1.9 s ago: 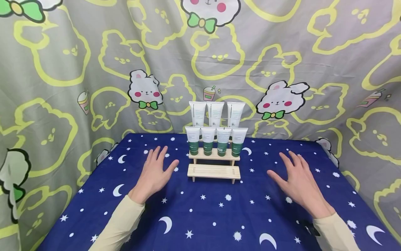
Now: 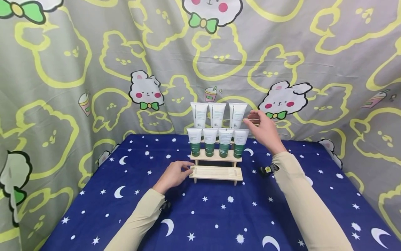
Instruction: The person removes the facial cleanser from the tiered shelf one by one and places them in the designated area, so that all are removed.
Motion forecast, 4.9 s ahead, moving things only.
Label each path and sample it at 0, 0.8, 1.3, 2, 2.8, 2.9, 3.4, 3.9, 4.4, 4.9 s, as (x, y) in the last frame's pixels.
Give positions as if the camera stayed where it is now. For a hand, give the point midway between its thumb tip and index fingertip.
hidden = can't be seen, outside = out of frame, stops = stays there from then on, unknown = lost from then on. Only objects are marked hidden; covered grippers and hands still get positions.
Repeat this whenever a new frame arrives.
white cleanser tube with green cap: (236, 119) (236, 119) (237, 119) (240, 116) (255, 116) (256, 117) (259, 131) (259, 139) (258, 148) (257, 155)
right hand: (248, 116) (240, 114) (239, 116) (243, 112) (259, 112) (260, 113) (266, 124) (267, 132) (265, 139) (263, 146)

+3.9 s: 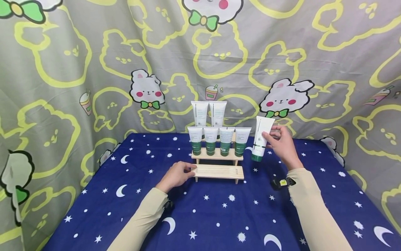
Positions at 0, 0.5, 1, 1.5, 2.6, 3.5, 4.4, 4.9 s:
white cleanser tube with green cap: (261, 138) (259, 147) (258, 153) (256, 158) (253, 164) (253, 167) stops
right hand: (268, 130) (266, 138) (265, 145) (262, 149) (258, 154) (258, 158) stops

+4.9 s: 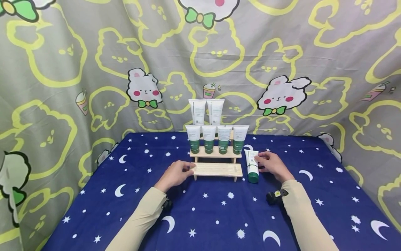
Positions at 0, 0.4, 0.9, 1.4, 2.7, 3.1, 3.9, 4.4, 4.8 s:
white cleanser tube with green cap: (215, 116) (215, 116) (215, 116) (215, 116) (215, 116) (215, 116) (217, 116) (224, 112) (236, 111)
right hand: (257, 157) (259, 149) (257, 129) (244, 112) (219, 106) (218, 107) (220, 107) (229, 103) (242, 101)

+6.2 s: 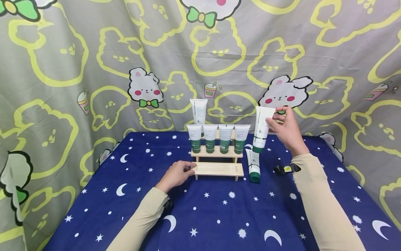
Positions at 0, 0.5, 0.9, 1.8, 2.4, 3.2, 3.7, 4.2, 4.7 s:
white cleanser tube with green cap: (261, 129) (264, 138) (266, 144) (269, 157) (268, 161) (267, 163) (265, 166) stops
right hand: (273, 114) (276, 122) (278, 128) (280, 143) (279, 146) (276, 150) (273, 155) (269, 159) (268, 158)

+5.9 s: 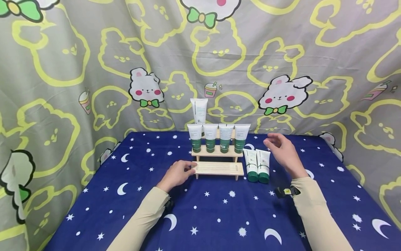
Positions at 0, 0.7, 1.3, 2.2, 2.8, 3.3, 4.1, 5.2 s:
white cleanser tube with green cap: (199, 115) (199, 115) (199, 115) (199, 115) (199, 115) (200, 115) (199, 116) (212, 104)
right hand: (268, 137) (255, 120) (241, 114) (223, 105) (208, 103) (203, 102) (200, 110) (216, 97)

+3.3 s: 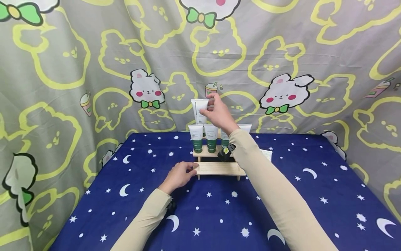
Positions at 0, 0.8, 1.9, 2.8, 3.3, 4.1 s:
white cleanser tube with green cap: (200, 116) (200, 116) (213, 105) (249, 99) (262, 104) (277, 130)
right hand: (203, 103) (201, 111) (217, 97) (256, 91) (269, 96) (288, 120)

